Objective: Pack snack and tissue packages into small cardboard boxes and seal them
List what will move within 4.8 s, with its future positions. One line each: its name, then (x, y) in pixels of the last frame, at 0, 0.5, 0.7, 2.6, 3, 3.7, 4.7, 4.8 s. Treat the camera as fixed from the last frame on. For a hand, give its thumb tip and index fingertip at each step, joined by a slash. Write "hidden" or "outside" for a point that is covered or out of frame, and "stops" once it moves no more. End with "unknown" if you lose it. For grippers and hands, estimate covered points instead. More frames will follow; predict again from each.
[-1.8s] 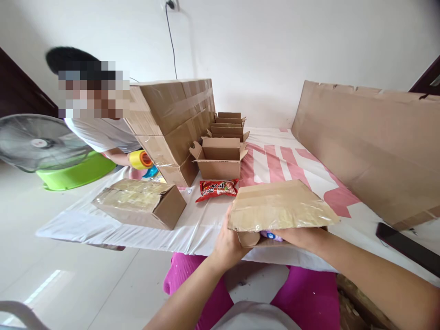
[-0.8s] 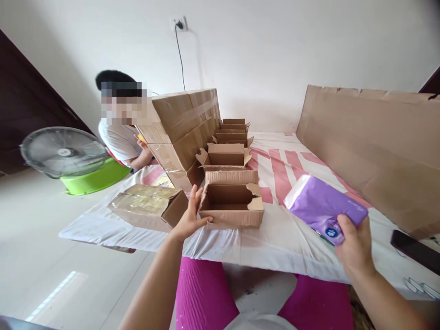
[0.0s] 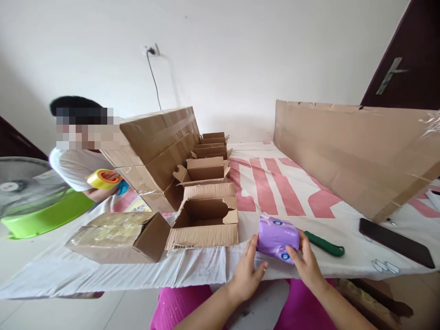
small cardboard box: (205, 218) (205, 218) (205, 218) (205, 218) (196, 200) (202, 179) stops
purple tissue pack: (278, 239) (283, 177) (286, 218) (197, 243) (201, 231) (201, 199) stops
small taped cardboard box: (120, 237) (120, 237) (120, 237) (120, 237) (120, 237) (120, 237) (182, 232) (212, 231)
left hand: (264, 262)/(258, 233) (284, 193)/(270, 176) (281, 240)/(270, 216) (193, 251)/(173, 242) (199, 238)/(177, 226) (206, 214)/(194, 206) (152, 234)/(149, 234) (183, 236)/(179, 232)
right hand: (289, 244)/(293, 228) (295, 179)/(295, 171) (296, 220)/(291, 209) (232, 207)/(230, 207) (231, 208)/(229, 209) (228, 216)/(224, 211) (244, 251)/(246, 225) (248, 253)/(252, 224)

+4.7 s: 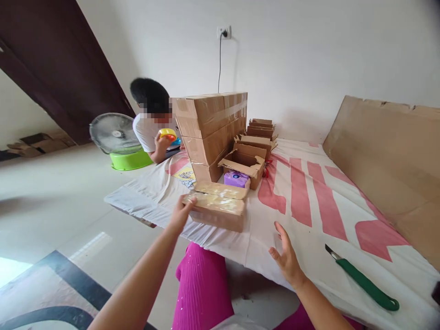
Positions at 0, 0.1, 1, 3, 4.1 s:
small taped cardboard box: (218, 205) (244, 215) (280, 229) stops
green utility knife: (364, 280) (364, 280) (346, 263) (358, 275) (358, 275)
left hand: (196, 197)/(193, 197) (219, 209)/(215, 204) (254, 239)/(257, 229) (254, 266)/(249, 268) (264, 303)/(263, 308)
right hand: (270, 247)/(276, 223) (275, 251)/(283, 224) (342, 261)/(340, 253) (291, 295)/(289, 281) unknown

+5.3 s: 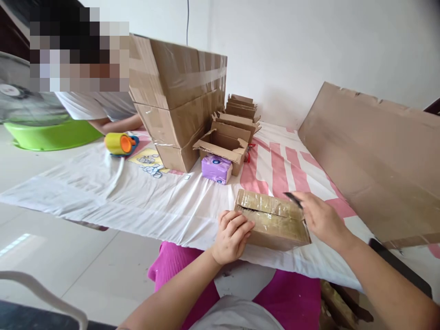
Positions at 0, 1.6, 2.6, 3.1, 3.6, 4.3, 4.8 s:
small taped cardboard box: (272, 219) (270, 220) (269, 220) (270, 230) (271, 220) (270, 218) (271, 213)
green utility knife: (294, 199) (322, 212) (313, 241) hidden hidden hidden (331, 261)
left hand: (246, 232)/(254, 224) (243, 231)/(253, 228) (244, 225)/(243, 214) (247, 247)/(246, 247) (254, 245)/(265, 240) (239, 237)/(258, 226) (236, 238)/(258, 226)
right hand: (304, 205)/(290, 193) (335, 217)/(317, 208) (302, 240)/(300, 237) (295, 261)/(286, 248) (288, 219)/(284, 200) (289, 223)/(278, 220) (288, 208)/(286, 200)

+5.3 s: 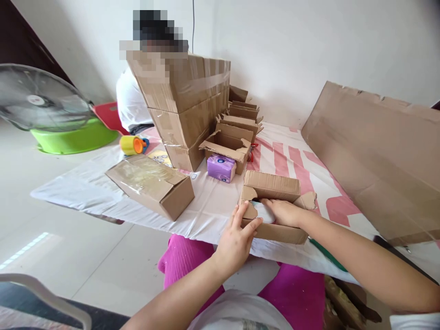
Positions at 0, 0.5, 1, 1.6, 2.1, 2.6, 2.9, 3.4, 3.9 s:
small taped cardboard box: (275, 209) (270, 210) (224, 181) (222, 179) (222, 179) (222, 179) (222, 179) (222, 179) (227, 172)
pink wet wipes pack: (263, 212) (277, 208) (307, 207) (285, 229) (315, 211) (311, 177) (281, 235) (218, 218) (224, 206)
left hand: (250, 230)/(261, 220) (234, 219)/(239, 218) (197, 200)/(202, 194) (260, 229)/(258, 211) (285, 217)/(279, 195) (298, 177)/(288, 168) (266, 238)/(256, 220) (201, 222)/(192, 210) (217, 216)/(219, 196)
right hand: (267, 223)/(260, 204) (295, 210)/(288, 190) (319, 210)/(318, 197) (283, 247)/(303, 229) (310, 223)/(327, 207) (321, 175)/(323, 165) (283, 237)/(294, 218) (237, 230)/(234, 207) (243, 222)/(238, 220)

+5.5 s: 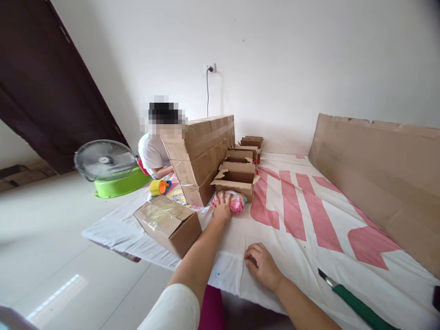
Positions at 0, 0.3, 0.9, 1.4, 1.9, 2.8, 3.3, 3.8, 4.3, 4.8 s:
green utility knife: (356, 303) (356, 303) (356, 303) (356, 303) (344, 280) (265, 240) (318, 259) (350, 288) (358, 298) (366, 308)
small taped cardboard box: (168, 225) (168, 225) (170, 225) (273, 254) (284, 257) (279, 263) stops
left hand: (232, 212)/(230, 195) (234, 224)/(225, 209) (138, 200)/(137, 201) (238, 253)/(232, 238) (253, 265)/(253, 249) (253, 267)/(253, 252) (252, 267)/(253, 252) (251, 267)/(248, 252) (241, 268)/(243, 270) (235, 266)/(237, 257)
right hand: (248, 261)/(245, 262) (250, 260)/(246, 261) (247, 260)/(246, 261) (305, 262)/(298, 252) (350, 285)/(345, 271) (286, 241)/(266, 233) (336, 263)/(314, 251) (349, 286)/(336, 270) (335, 293)/(320, 275) (316, 301)/(315, 288)

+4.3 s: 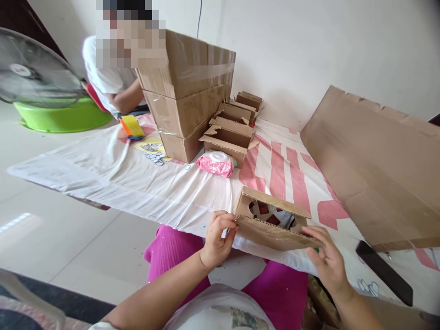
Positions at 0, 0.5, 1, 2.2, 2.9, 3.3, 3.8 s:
left hand: (233, 224)/(236, 227) (224, 222)/(227, 214) (230, 210)/(233, 210) (251, 266)/(257, 269) (239, 264)/(237, 277) (273, 227)/(269, 224) (250, 225)/(236, 205)
right hand: (313, 248)/(303, 234) (291, 250)/(294, 242) (288, 247)/(292, 234) (340, 263)/(334, 266) (375, 257)/(375, 257) (279, 231)/(278, 225) (292, 228)/(297, 199)

